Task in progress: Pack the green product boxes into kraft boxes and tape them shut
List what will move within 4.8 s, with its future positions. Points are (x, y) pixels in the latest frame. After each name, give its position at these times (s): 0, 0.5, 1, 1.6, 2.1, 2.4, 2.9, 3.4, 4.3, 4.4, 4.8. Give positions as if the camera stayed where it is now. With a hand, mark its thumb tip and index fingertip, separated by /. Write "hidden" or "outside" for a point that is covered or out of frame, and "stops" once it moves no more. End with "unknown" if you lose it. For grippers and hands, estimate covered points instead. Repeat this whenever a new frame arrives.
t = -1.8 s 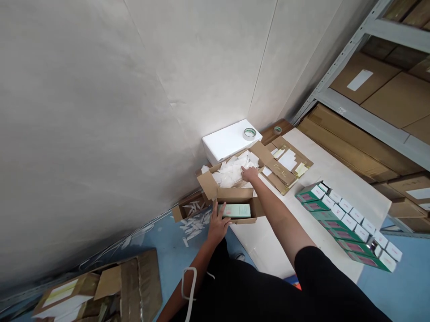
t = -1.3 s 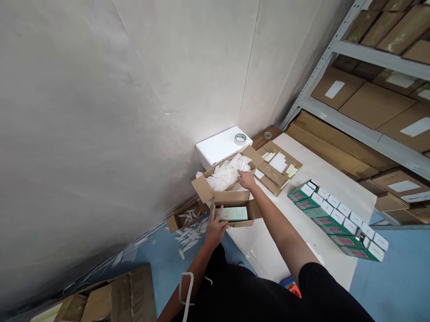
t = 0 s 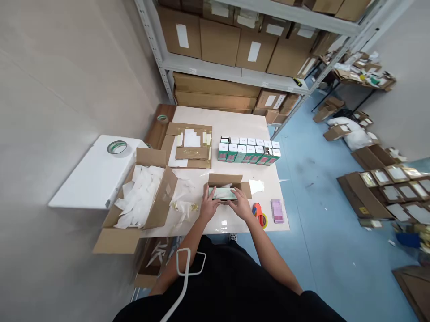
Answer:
orange and blue tape dispenser: (259, 216) (259, 216) (259, 216) (259, 216) (259, 216) (259, 216) (258, 215) (257, 214) (235, 188) stops
left hand: (219, 202)/(220, 203) (209, 201)/(202, 190) (210, 214)/(213, 195) (213, 207)/(214, 199) (215, 196)/(220, 180) (221, 202)/(223, 190) (219, 211)/(219, 194) (218, 207)/(218, 194) (220, 211)/(223, 197) (220, 210)/(224, 197) (220, 186)/(221, 183)
right hand: (230, 201)/(230, 190) (237, 208)/(242, 196) (239, 209)/(249, 198) (237, 208)/(238, 203) (239, 201)/(247, 198) (238, 198)/(246, 195) (255, 207)/(257, 204) (251, 216)/(254, 215) (233, 197)/(235, 189) unknown

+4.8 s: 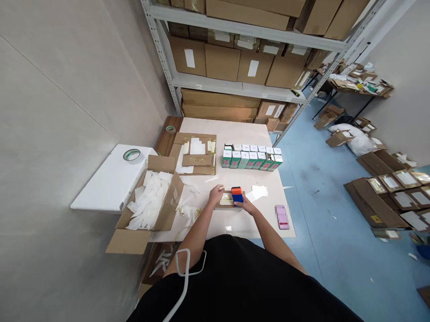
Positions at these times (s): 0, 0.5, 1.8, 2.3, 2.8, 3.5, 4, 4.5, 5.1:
orange and blue tape dispenser: (237, 195) (235, 197) (238, 198) (234, 197) (232, 197) (232, 196) (231, 197) (248, 196) (256, 200)
left hand: (224, 190)/(225, 187) (232, 190)/(234, 191) (215, 190)/(217, 192) (210, 195)/(212, 198) unknown
right hand: (234, 203)/(234, 195) (233, 206)/(232, 196) (238, 202)/(241, 201) (232, 197)/(239, 197) (229, 197)/(237, 196) (230, 196)/(237, 196) (231, 198)/(238, 195) (246, 196)/(252, 195) (255, 199)/(261, 200)

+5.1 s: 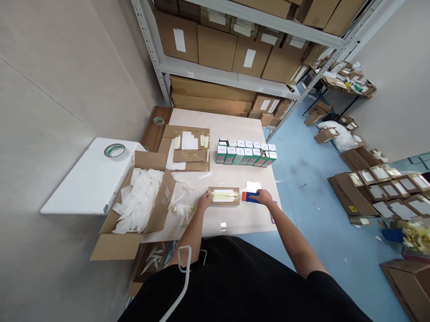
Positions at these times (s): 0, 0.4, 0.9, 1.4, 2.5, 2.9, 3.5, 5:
small kraft box: (224, 196) (215, 196) (205, 195) (222, 197) (223, 196) (223, 196) (213, 196) (228, 204)
orange and blue tape dispenser: (251, 197) (238, 197) (208, 192) (222, 193) (247, 196) (250, 199) (235, 198) (237, 204)
left hand: (211, 193)/(212, 193) (200, 192)/(201, 191) (198, 185)/(198, 181) (211, 189)/(209, 186) (213, 190)/(211, 186) (214, 190)/(212, 186) (201, 187)/(202, 185) (217, 196)/(214, 193)
right hand: (250, 197)/(256, 197) (237, 195)/(244, 199) (207, 192)/(215, 193) (220, 193)/(228, 190) (245, 196)/(252, 197) (250, 198)/(258, 200) (235, 197)/(242, 202) (236, 204)/(243, 205)

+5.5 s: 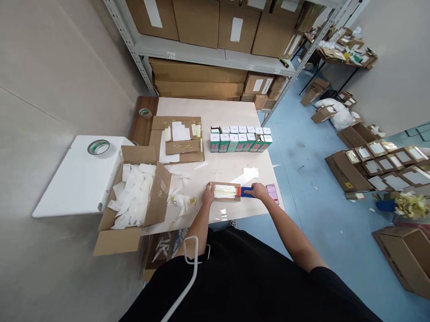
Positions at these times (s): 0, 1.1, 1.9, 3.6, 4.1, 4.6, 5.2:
small kraft box: (225, 192) (211, 189) hidden (220, 187) stops
orange and blue tape dispenser: (246, 191) (230, 188) (222, 182) (245, 188) (251, 191) (258, 195) (256, 196)
left hand: (214, 185)/(210, 183) (202, 184)/(198, 182) unknown
right hand: (244, 192)/(250, 191) (230, 188)/(238, 190) (218, 184)/(226, 178) (245, 189)/(251, 189) (255, 195)/(257, 194) (254, 195)/(254, 192) (223, 187)/(229, 182)

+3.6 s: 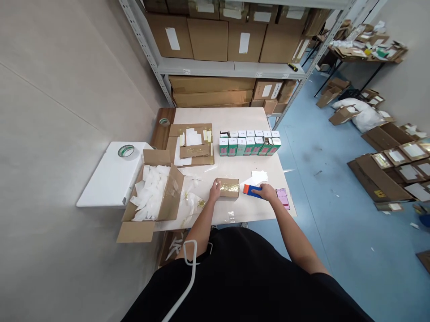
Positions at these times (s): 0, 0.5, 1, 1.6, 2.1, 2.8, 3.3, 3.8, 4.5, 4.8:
small kraft box: (228, 189) (224, 188) (224, 189) (226, 189) (227, 177) stops
orange and blue tape dispenser: (253, 191) (260, 194) (268, 199) stops
white shipping label: (248, 183) (248, 183) (248, 183) (248, 183) (248, 183) (248, 183) (250, 181) (250, 182) (265, 169) (272, 165)
left hand: (219, 182)/(217, 179) (217, 181)/(216, 178) (218, 181)/(216, 178) (218, 182)/(215, 177) (215, 179)/(217, 178) (237, 181)/(236, 176) (247, 187)/(244, 180) (245, 183)/(244, 181) (259, 171)/(262, 166) (263, 172)/(261, 172)
right hand: (252, 191)/(259, 192) (264, 197)/(266, 197) (262, 198)/(262, 194) (230, 188)/(236, 184) (233, 185)/(235, 181) (257, 179)/(258, 174) (258, 187)/(254, 179) (257, 184)/(255, 177) (271, 166)/(270, 165) (279, 164)/(278, 166)

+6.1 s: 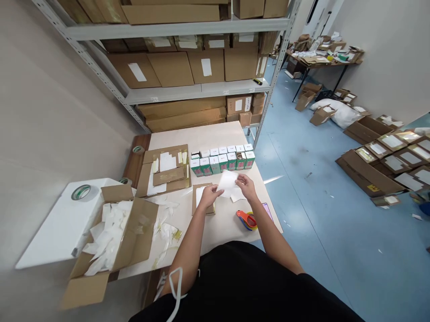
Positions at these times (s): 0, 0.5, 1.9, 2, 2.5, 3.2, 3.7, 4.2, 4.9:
white shipping label: (228, 183) (206, 175) (218, 183) (214, 191) (199, 195) outside outside outside (81, 302)
strip of label backing paper: hidden hidden hidden hidden hidden (117, 256) outside hidden hidden
left hand: (225, 190)/(223, 190) (209, 182)/(208, 179) (205, 187)/(217, 188) (202, 190)/(219, 192) (194, 201)/(197, 202) outside outside outside (96, 317)/(89, 310)
right hand: (236, 181)/(235, 176) (219, 188)/(220, 188) (219, 191)/(220, 191) (218, 193)/(219, 193) (207, 198)/(209, 198) (120, 267)/(133, 263) outside unknown

